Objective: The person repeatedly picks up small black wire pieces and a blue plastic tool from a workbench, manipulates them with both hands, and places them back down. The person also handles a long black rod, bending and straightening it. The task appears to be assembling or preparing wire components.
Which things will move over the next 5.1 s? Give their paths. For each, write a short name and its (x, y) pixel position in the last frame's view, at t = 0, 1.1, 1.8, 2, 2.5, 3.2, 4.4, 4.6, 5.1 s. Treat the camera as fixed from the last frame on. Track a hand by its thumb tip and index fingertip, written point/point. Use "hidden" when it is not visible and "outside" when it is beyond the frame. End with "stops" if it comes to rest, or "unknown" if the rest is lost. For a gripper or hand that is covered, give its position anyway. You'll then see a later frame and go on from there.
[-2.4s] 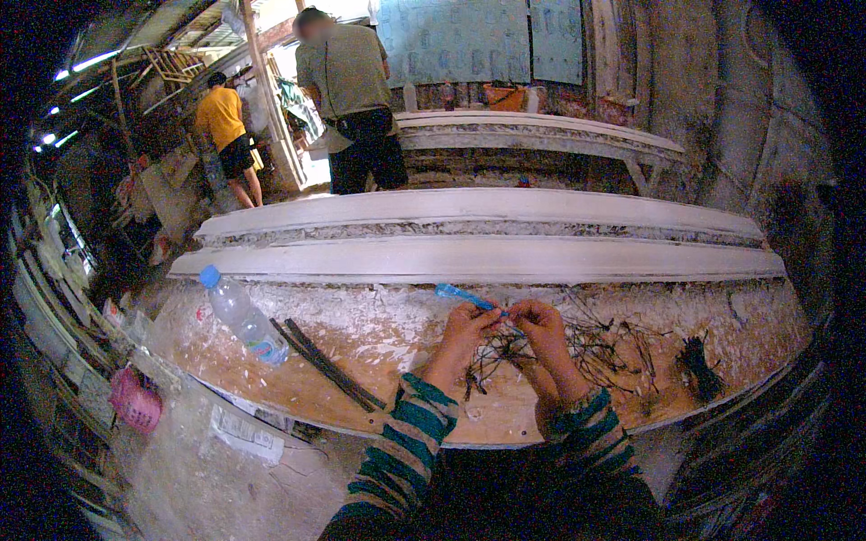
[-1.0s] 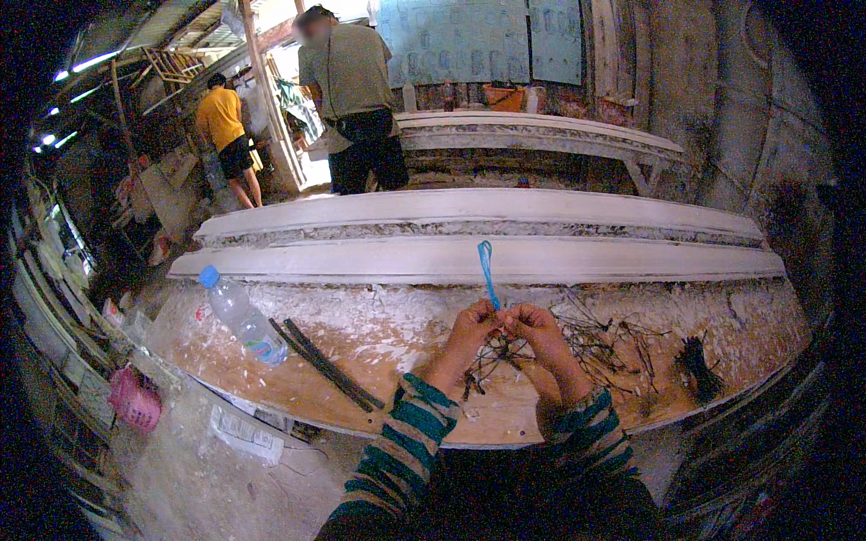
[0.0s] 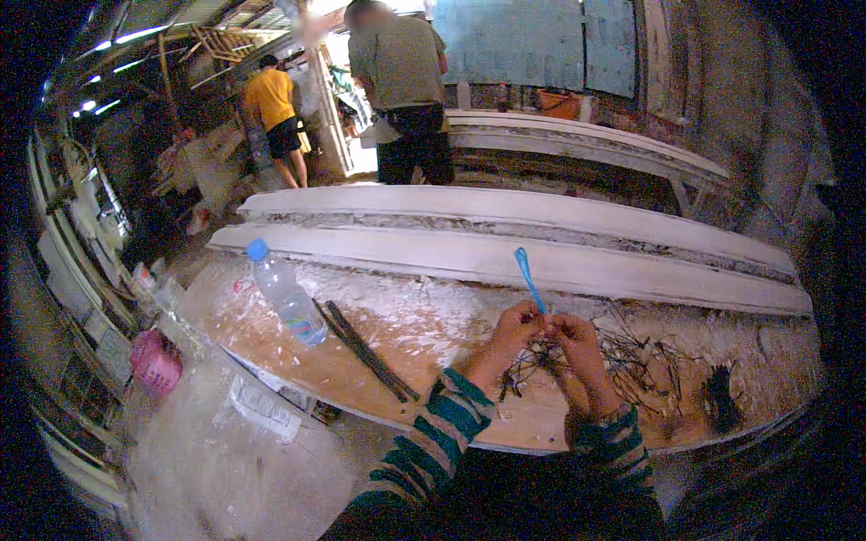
blue plastic strip: (530, 281) (542, 280) (534, 286) (537, 284) (522, 282) (517, 294) (536, 288) (545, 283) (554, 290)

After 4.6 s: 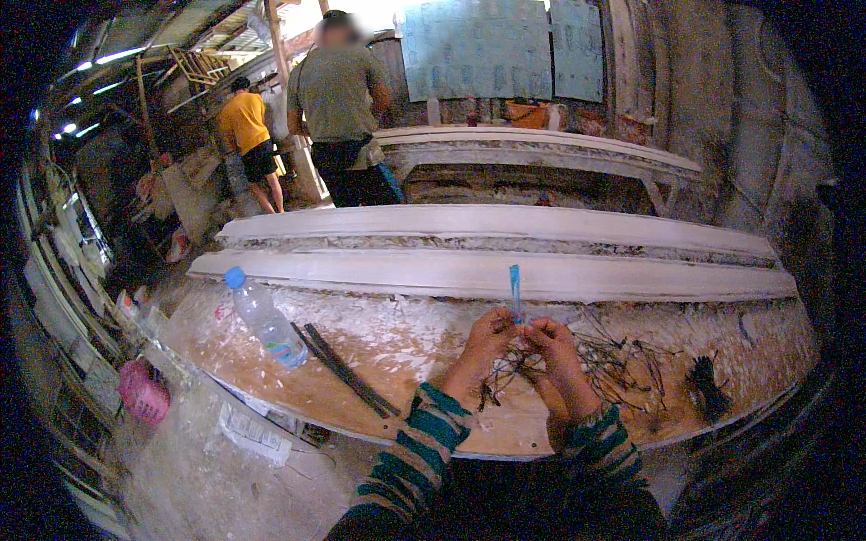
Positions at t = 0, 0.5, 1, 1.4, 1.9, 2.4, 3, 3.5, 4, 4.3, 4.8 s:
blue plastic strip: (516, 293) (525, 300) (540, 318) (542, 312) (530, 328) (532, 341) (527, 329) stops

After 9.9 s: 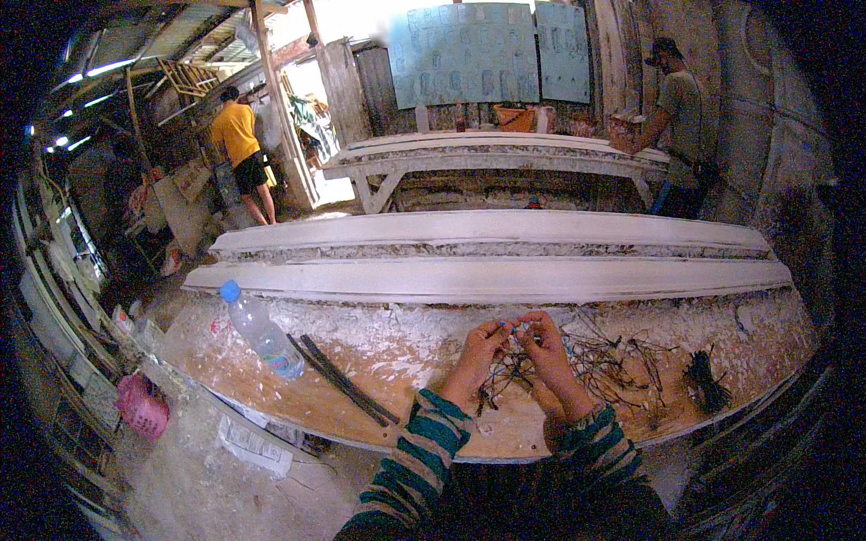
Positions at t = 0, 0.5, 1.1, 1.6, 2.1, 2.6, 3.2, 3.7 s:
left hand: (509, 326)/(516, 328) (511, 326)/(515, 330) (513, 333)/(508, 341) (511, 329)/(515, 342) (518, 334)/(517, 348) (518, 334)/(515, 340) (521, 338)/(525, 346) (516, 349)/(520, 352)
right hand: (516, 334)/(521, 321) (516, 336)/(523, 324) (513, 345)/(517, 346) (515, 335)/(514, 346) (522, 330)/(517, 342) (525, 330)/(521, 341) (521, 335)/(518, 351) (514, 346)/(512, 364)

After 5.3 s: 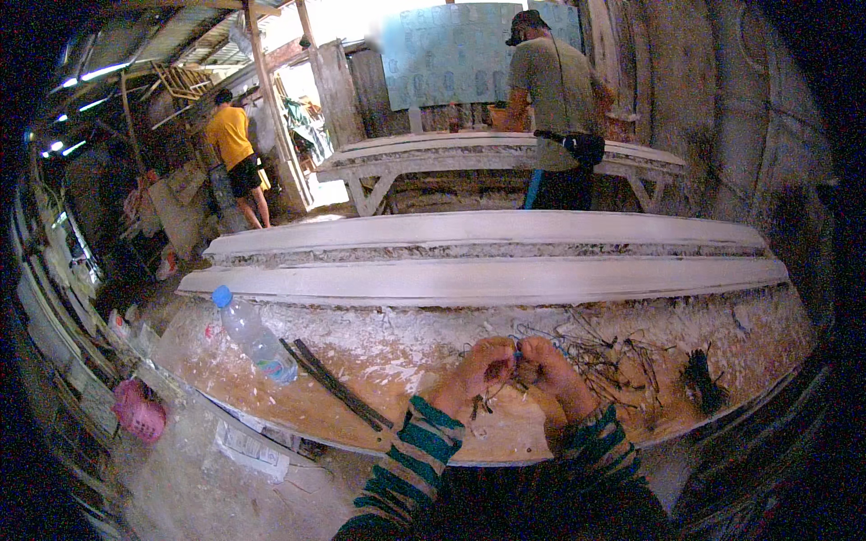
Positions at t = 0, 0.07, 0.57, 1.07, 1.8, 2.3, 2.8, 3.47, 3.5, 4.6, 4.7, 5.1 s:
blue plastic strip: (517, 348) (517, 348) (512, 335) (514, 338) (514, 345) (522, 342) (518, 341) (524, 324) (527, 322) (524, 334) (516, 326) (487, 331)
left hand: (509, 349)/(508, 359) (508, 346)/(508, 358) (508, 337)/(509, 349) (511, 342)/(511, 354) (509, 355)/(505, 361) (503, 331)/(506, 342) (512, 337)/(513, 327) (503, 337)/(504, 327) (502, 336)/(502, 327) (513, 347)/(508, 349) (499, 334)/(493, 336) (472, 321)/(466, 322)
right hand: (525, 346)/(525, 362) (527, 345)/(522, 359) (517, 336)/(512, 347) (518, 334)/(517, 350) (519, 352)/(523, 363) (528, 336)/(525, 350) (520, 343)/(518, 337) (539, 326)/(533, 315) (539, 327)/(532, 315) (543, 330)/(540, 310) (539, 330)/(537, 314) (509, 352)/(505, 345)

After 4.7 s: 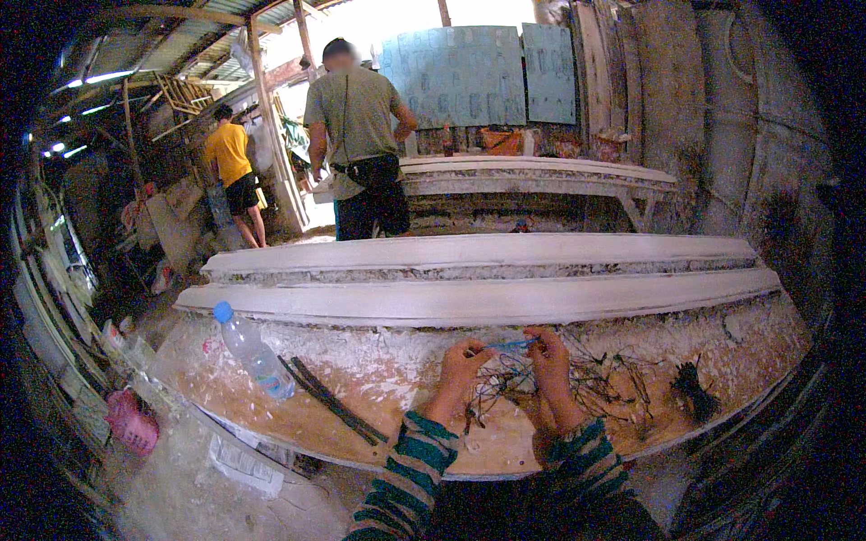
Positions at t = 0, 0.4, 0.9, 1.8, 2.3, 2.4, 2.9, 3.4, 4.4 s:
blue plastic strip: (507, 345) (479, 350) (488, 358) (511, 351) (478, 363) (484, 361) (512, 356) (504, 351) (504, 346)
left hand: (491, 352)/(486, 355) (465, 340)/(459, 341) (478, 346)/(474, 343) (495, 358)/(492, 360) (463, 344)/(463, 344) (468, 347)/(469, 346) (505, 368)/(500, 367) (493, 355)/(484, 362) (497, 360)/(494, 360)
right hand: (530, 348)/(528, 332) (501, 369)/(497, 363) (500, 383)/(499, 379) (529, 345)/(530, 338) (494, 378)/(485, 375) (498, 378)/(491, 373) (515, 353)/(519, 350) (524, 348)/(522, 338) (509, 361)/(518, 359)

